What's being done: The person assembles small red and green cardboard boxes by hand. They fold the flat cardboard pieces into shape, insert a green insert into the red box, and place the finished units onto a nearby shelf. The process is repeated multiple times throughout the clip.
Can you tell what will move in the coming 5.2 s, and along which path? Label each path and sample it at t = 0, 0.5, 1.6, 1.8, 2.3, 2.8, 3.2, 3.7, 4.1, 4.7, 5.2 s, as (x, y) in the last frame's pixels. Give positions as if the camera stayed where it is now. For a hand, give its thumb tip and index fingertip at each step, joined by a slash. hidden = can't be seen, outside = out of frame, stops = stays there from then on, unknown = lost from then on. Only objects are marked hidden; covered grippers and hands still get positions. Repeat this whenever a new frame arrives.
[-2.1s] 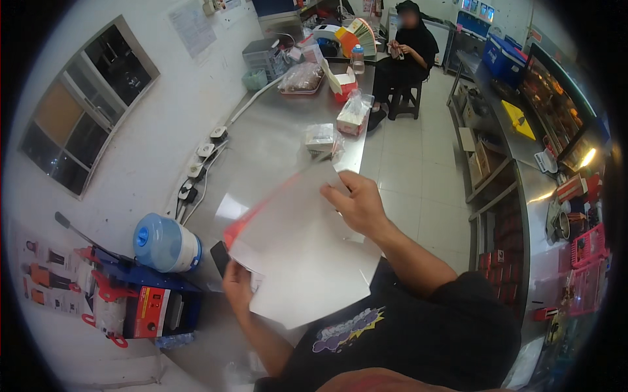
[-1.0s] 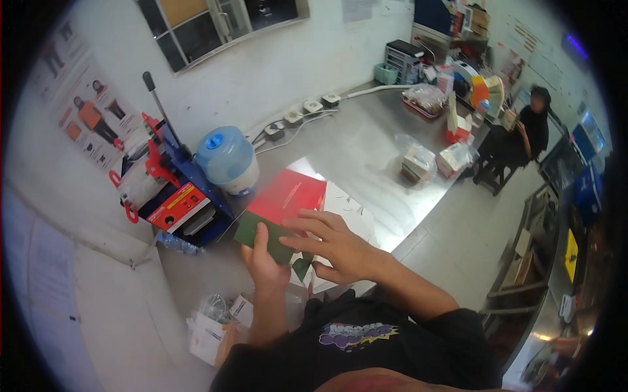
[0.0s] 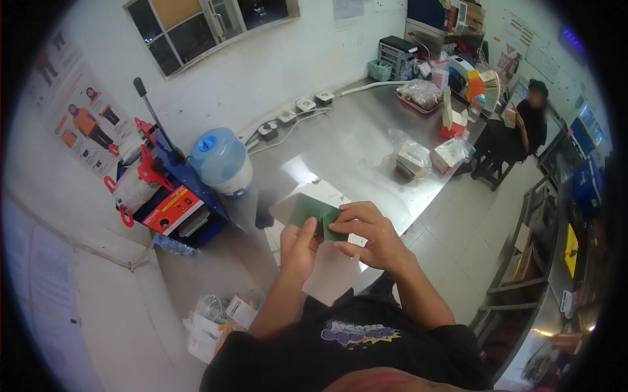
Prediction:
red and green cardboard box: (316, 233) (324, 227) (347, 219) (346, 195) (289, 216) (290, 221) (297, 233) (308, 245) (327, 252) (358, 265) (355, 260)
left hand: (311, 218)/(318, 207) (335, 228)/(338, 218) (326, 244)/(334, 220) (311, 234)/(287, 214) (291, 249)/(276, 238) (280, 254)/(268, 244) (284, 259)/(278, 248) (291, 269)/(283, 257) (300, 272)/(299, 260) (318, 272)/(332, 267) (317, 241)/(319, 233)
right hand: (339, 247)/(336, 226) (341, 243)/(346, 233) (333, 249)/(342, 245) (327, 234)/(337, 230) (310, 251)/(308, 231) (293, 259)/(282, 231) (331, 294)/(291, 281) (319, 351)/(289, 346) (300, 374)/(279, 363) (389, 224)/(392, 209) (393, 236)/(380, 237)

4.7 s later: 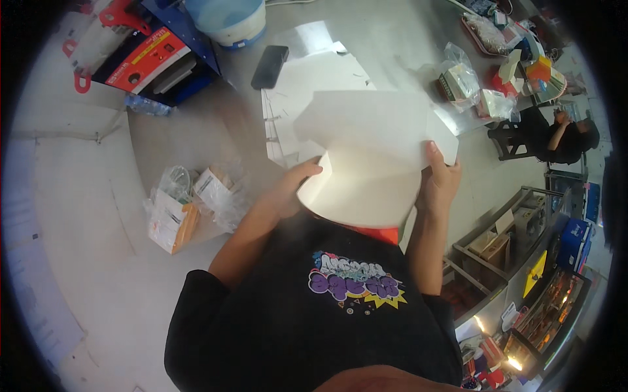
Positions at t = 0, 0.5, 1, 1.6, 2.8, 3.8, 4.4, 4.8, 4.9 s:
red and green cardboard box: (371, 171) (365, 161) (369, 174) (353, 140) (377, 150) (380, 196) (423, 217) (425, 263) (435, 274)
left hand: (318, 162)/(334, 159) (328, 122)/(331, 113) (338, 123)/(346, 106) (328, 134)/(335, 128) (336, 126)/(338, 109) (344, 140)/(359, 156) (410, 215)/(410, 198) (422, 257)/(424, 246) (431, 268)/(433, 261)
right hand: (430, 142)/(435, 125) (420, 153)/(401, 146) (404, 157)/(401, 145) (404, 149)/(408, 134) (399, 158)/(399, 147) (407, 211)/(415, 187) (418, 237)/(407, 232) (371, 269)/(364, 277) (361, 269)/(356, 279)

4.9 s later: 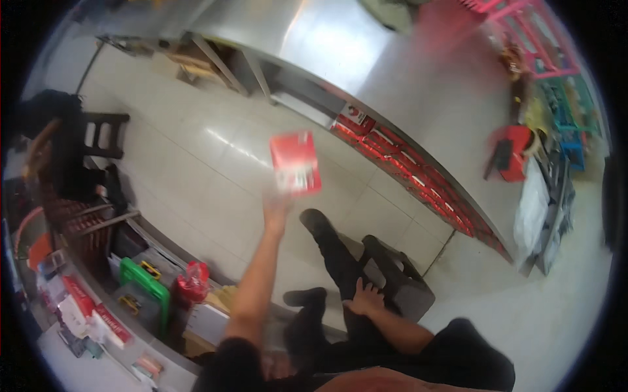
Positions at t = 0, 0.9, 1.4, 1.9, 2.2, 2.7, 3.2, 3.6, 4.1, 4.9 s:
red and green cardboard box: (295, 164) (349, 121) hidden hidden hidden hidden hidden hidden hidden hidden
left hand: (290, 193)/(280, 184) (368, 126)/(356, 110) (293, 294)/(287, 290) (264, 390)/outside outside outside outside outside outside outside
right hand: (344, 301)/(363, 280) (349, 304)/(368, 284) (345, 292)/(357, 271) (258, 320)/(260, 314) outside/(221, 386) outside outside outside outside outside

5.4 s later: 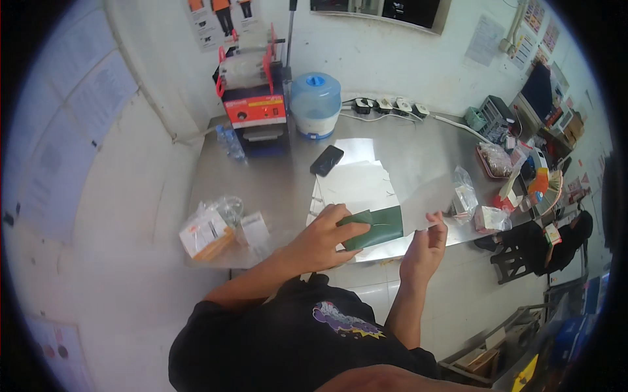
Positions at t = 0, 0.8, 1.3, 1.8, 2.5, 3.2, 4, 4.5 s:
red and green cardboard box: (378, 227) (341, 197) (341, 193) (355, 207) (350, 213) (335, 181) (326, 195) (333, 192)
left hand: (355, 255)/(368, 228) (322, 223)/(333, 202) (328, 224)/(335, 200) (308, 216)/(318, 203) (289, 188)/(294, 176) (317, 180)/(327, 176) (327, 192)/(335, 188) (335, 202)/(340, 198)
right hand: (417, 231)/(429, 219) (361, 218)/(361, 196) (349, 204)/(354, 192) (398, 209)/(377, 210) (377, 209)/(379, 206) (321, 221)/(342, 185) (337, 215)/(342, 201) (340, 210)/(344, 199)

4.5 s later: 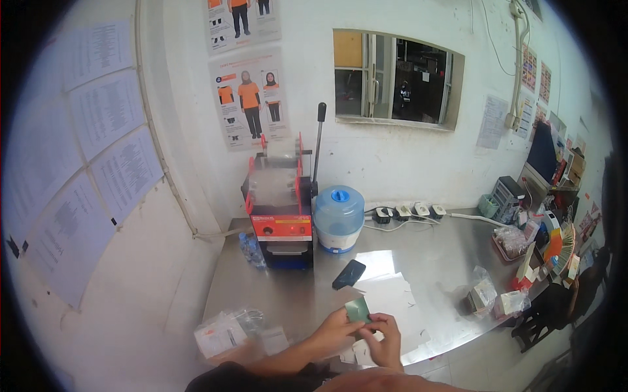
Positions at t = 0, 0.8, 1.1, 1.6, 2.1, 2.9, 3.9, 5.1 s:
red and green cardboard box: (359, 314) (370, 311) (367, 311) (355, 314) (363, 329) (392, 333) (384, 319) (365, 326)
left hand: (361, 323)/(365, 318) (349, 327)/(340, 308) (344, 327)/(341, 314) (337, 322)/(334, 310) (329, 318)/(331, 312) (366, 334)/(367, 317) (369, 330)/(351, 317) (337, 324)/(339, 309)
right hand: (366, 331)/(371, 321) (356, 337)/(366, 339) (354, 335)/(363, 326) (369, 331)/(392, 312) (403, 318)/(399, 312) (412, 322)/(413, 310) (413, 309)/(406, 300) (386, 327)/(379, 328)

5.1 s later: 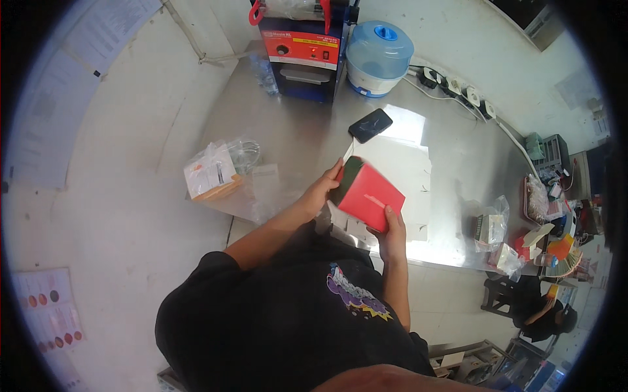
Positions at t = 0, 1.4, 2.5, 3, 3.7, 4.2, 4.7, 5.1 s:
red and green cardboard box: (368, 194) (317, 142) (309, 144) stops
red and green cardboard box: (400, 176) (400, 176) (373, 204) (368, 188) (342, 178) (357, 165) (354, 177) (371, 211)
left hand: (338, 179)/(346, 162) (331, 180)/(334, 163) (356, 248)/(364, 247) (376, 190)/(392, 202) (375, 187)/(379, 181) (382, 193)/(395, 188) (381, 196)/(388, 192) (356, 245)/(370, 234)
right hand: (390, 205)/(383, 201) (359, 234)/(366, 225) (421, 239)/(417, 233) (431, 241)/(436, 226) (391, 242)/(406, 217) (388, 232)/(397, 218) (376, 222)/(384, 221) (416, 231)/(422, 215)

